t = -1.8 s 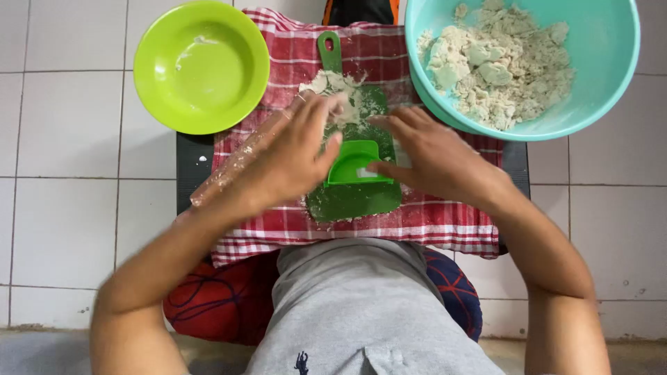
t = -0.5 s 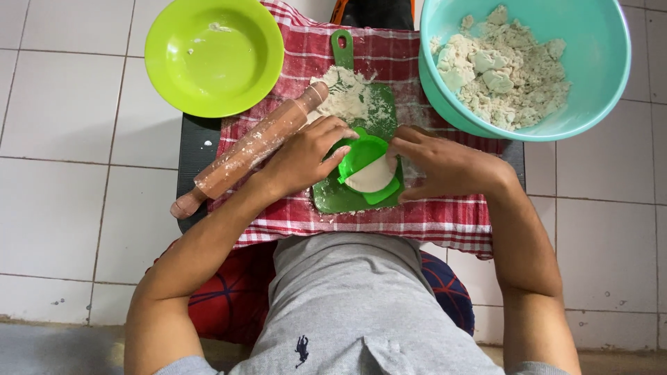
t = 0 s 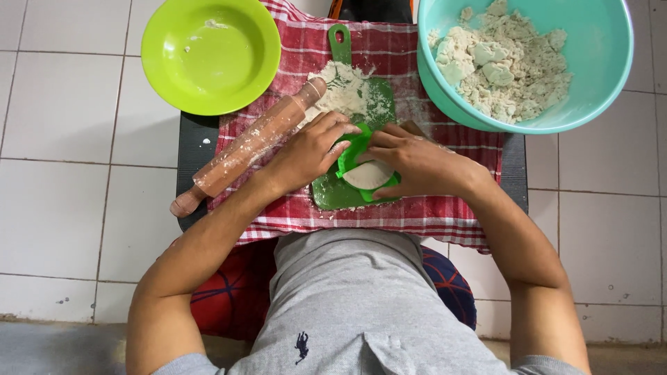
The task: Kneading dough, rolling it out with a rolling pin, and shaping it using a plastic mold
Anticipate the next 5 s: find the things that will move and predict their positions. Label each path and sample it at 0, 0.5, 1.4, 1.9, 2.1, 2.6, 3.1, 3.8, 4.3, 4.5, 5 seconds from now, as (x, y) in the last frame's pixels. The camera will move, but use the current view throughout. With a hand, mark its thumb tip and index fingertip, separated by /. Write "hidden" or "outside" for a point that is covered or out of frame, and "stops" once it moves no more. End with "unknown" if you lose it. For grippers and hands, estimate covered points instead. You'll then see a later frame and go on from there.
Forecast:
crimped half-moon dumpling: (369, 175) (372, 180) (358, 145) (352, 121) (343, 112) (223, 51) (192, 22) (195, 24) (201, 21) (202, 21) (208, 23)
left hand: (350, 144)/(359, 133) (350, 146)/(359, 134) (352, 155)/(356, 127) (347, 128)/(342, 114) (332, 122)/(325, 106) (203, 57)/(200, 52) (176, 24)/(174, 22) (179, 31)/(171, 19) (185, 25)/(177, 10) (189, 25)/(179, 12) (190, 26)/(186, 17)
right hand: (373, 202)/(364, 163) (377, 195)/(365, 168) (365, 165)/(352, 132) (364, 133)/(352, 118) (355, 120)/(348, 107) (232, 41)/(237, 40) (201, 11)/(200, 8) (209, 9)/(199, 3) (216, 5)/(208, 2) (217, 2)/(209, 0) (222, 9)/(217, 7)

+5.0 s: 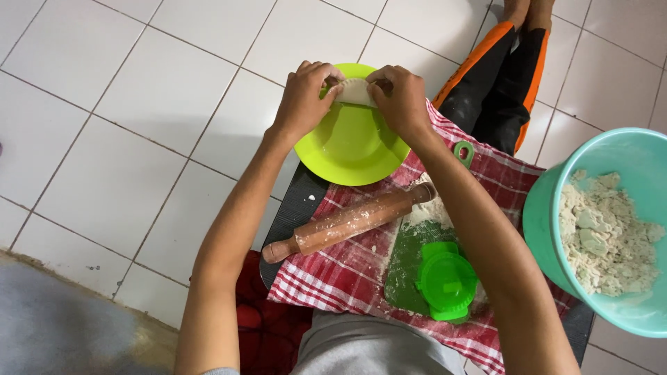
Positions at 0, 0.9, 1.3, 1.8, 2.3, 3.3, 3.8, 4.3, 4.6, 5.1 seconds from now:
handful-sized lump of dough: hidden hidden hidden hidden hidden (612, 201) (595, 207) (635, 215) (646, 219) (650, 215)
left hand: (340, 89)/(342, 82) (449, 252)/(456, 221) (472, 221)/(470, 213) (475, 235)/(472, 227) (531, 261)/(534, 257) (610, 205)/(614, 199) (603, 208)/(602, 202) (626, 210)/(626, 202) (651, 209)/(638, 212) (635, 238)/(635, 218)
right hand: (372, 85)/(368, 81) (464, 240)/(463, 230) (477, 230)/(473, 225) (477, 240)/(483, 243) (629, 221)/(643, 214) (588, 235)/(601, 239) (588, 251)/(584, 226) (639, 240)/(657, 228) (649, 226)/outside (637, 227)/(661, 230)

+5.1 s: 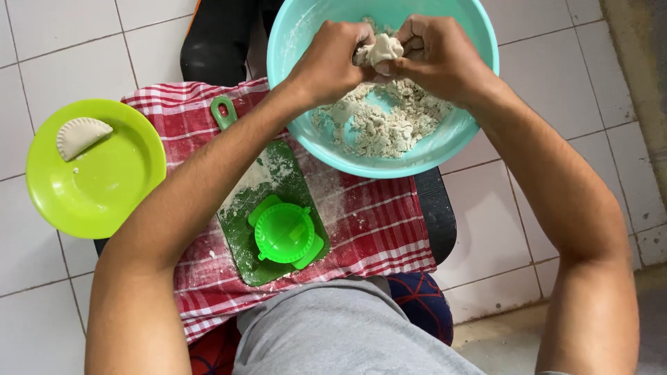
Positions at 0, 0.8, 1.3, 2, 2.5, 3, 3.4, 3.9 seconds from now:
green plastic dumpling mold: (285, 232) (285, 232) (285, 232) (285, 232) (291, 228) (269, 189) (213, 118) (196, 131)
handful-sized lump of dough: (380, 51) (379, 83) (240, 205) (239, 202) (241, 214) (236, 221) (263, 229) (263, 221)
left hand: (391, 80)/(378, 61) (404, 99)/(386, 96) (264, 222)/(247, 187) (251, 211)/(245, 200) (244, 222)/(237, 208) (241, 229)/(228, 216) (265, 236)/(262, 216) (266, 225)/(260, 218)
right hand: (379, 70)/(394, 58) (382, 89)/(382, 78) (263, 210)/(255, 181) (249, 201)/(245, 179) (286, 204)/(283, 198) (276, 159)/(268, 159) (232, 89)/(208, 78) (204, 111)/(181, 94)

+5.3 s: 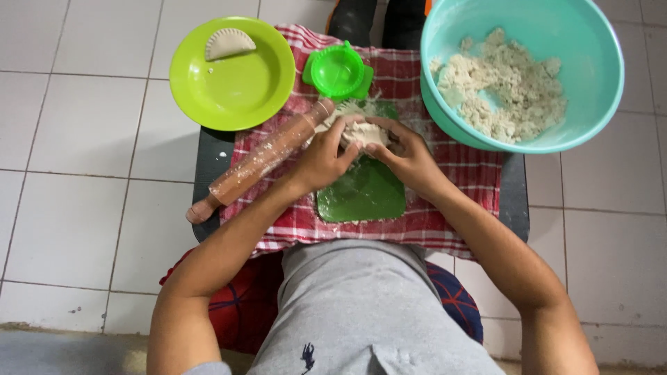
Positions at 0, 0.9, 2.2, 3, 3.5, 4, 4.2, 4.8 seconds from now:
handful-sized lump of dough: (365, 135) (365, 142) (364, 139) (359, 134) (362, 152) (360, 150) (366, 158) (369, 165)
left hand: (360, 142)/(365, 118) (358, 144)/(362, 124) (358, 142)/(362, 118) (366, 141)/(364, 114) (372, 157)/(360, 126) (375, 165)/(367, 132) (374, 174)/(366, 147) (379, 181)/(371, 135)
right hand: (365, 143)/(366, 114) (369, 155)/(365, 132) (367, 149)/(364, 133) (368, 152)/(361, 129) (376, 144)/(365, 140) (363, 160)/(359, 139) (349, 181)/(357, 139) (361, 154)/(358, 151)

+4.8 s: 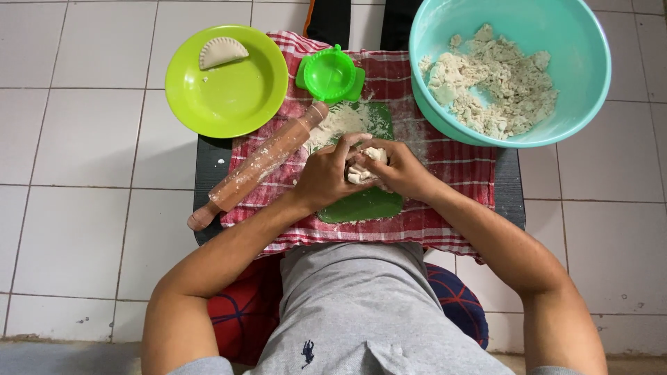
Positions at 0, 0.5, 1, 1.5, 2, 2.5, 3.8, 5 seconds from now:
handful-sized lump of dough: (366, 166) (371, 159) (383, 170) (382, 156) (380, 155) (369, 162) (376, 150) (371, 150)
left hand: (376, 181)/(367, 136) (373, 173)/(365, 137) (378, 180)/(370, 132) (365, 168)/(367, 129) (366, 166)/(369, 132) (366, 166)/(369, 132) (365, 158)/(365, 127) (370, 169)/(365, 126)
right hand: (358, 156)/(355, 152) (360, 170)/(357, 142) (373, 139)/(362, 146) (362, 159)/(364, 160) (365, 143)/(362, 146) (370, 144)/(358, 128) (380, 122)/(360, 132) (359, 151)/(357, 159)

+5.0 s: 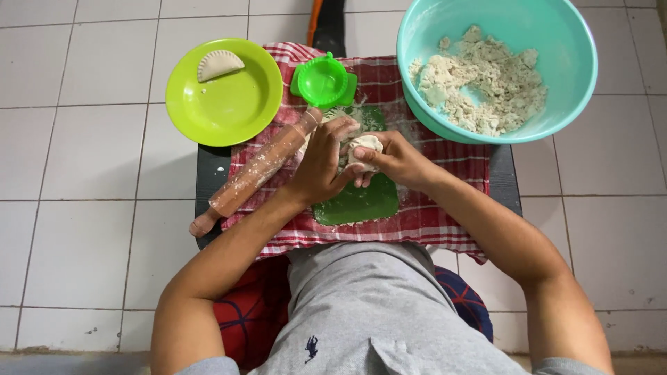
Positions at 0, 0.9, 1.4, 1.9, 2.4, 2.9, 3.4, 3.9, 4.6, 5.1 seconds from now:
handful-sized lump of dough: (365, 151) (359, 151) (352, 153) (350, 152) (351, 156) (354, 159) (362, 153) (357, 159) stops
left hand: (364, 169)/(358, 128) (367, 164)/(363, 137) (362, 165)/(357, 133) (365, 171)/(354, 138) (370, 169)/(368, 126) (373, 182)/(372, 140) (370, 175)/(369, 130) (367, 169)/(370, 136) (370, 181)/(373, 134) (368, 175)/(372, 140)
right hand: (353, 152)/(351, 160) (358, 158)/(362, 105) (368, 141)/(352, 154) (362, 148)/(348, 136) (368, 151)/(346, 135) (355, 153)/(354, 148) (367, 145)/(353, 140) (370, 143)/(349, 140) (358, 158)/(348, 155) (367, 150)/(346, 146)

